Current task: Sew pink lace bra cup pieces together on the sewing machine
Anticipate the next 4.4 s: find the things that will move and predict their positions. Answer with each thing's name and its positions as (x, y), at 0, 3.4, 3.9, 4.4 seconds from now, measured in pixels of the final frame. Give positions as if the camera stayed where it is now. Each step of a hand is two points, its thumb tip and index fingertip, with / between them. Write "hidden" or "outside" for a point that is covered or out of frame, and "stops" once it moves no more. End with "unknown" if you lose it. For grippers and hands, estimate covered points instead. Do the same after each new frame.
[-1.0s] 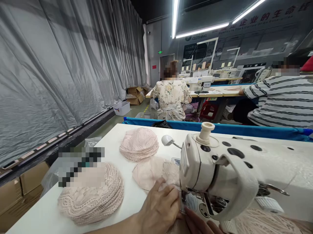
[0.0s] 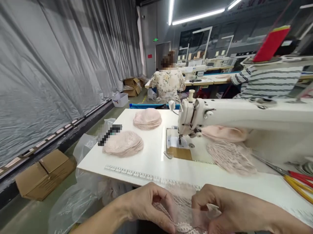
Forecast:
pink lace and mesh bra cup piece: (184, 209) hidden outside outside

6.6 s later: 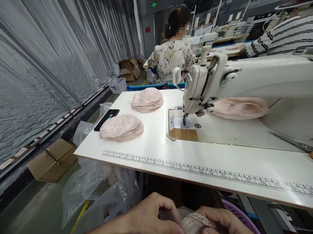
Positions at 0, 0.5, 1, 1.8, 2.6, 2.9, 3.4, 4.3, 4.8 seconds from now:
pink lace and mesh bra cup piece: (192, 222) (189, 226) (186, 227) (188, 233) outside outside outside outside (190, 233)
left hand: outside/(181, 232) outside (180, 229)/(182, 229) outside outside outside outside outside outside

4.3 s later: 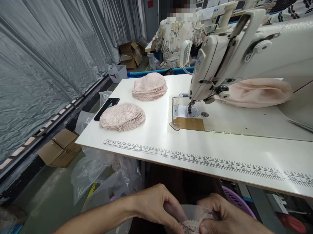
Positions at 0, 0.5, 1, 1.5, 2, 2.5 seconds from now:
pink lace and mesh bra cup piece: (193, 221) (191, 218) (197, 222) (195, 224) (195, 225) (193, 228)
left hand: outside/(188, 227) outside/(179, 224) outside/(189, 226) outside/(183, 226) outside/(189, 231) outside/(189, 229)
right hand: (199, 231)/outside (198, 233)/outside outside/(198, 227) outside/(199, 229) outside outside

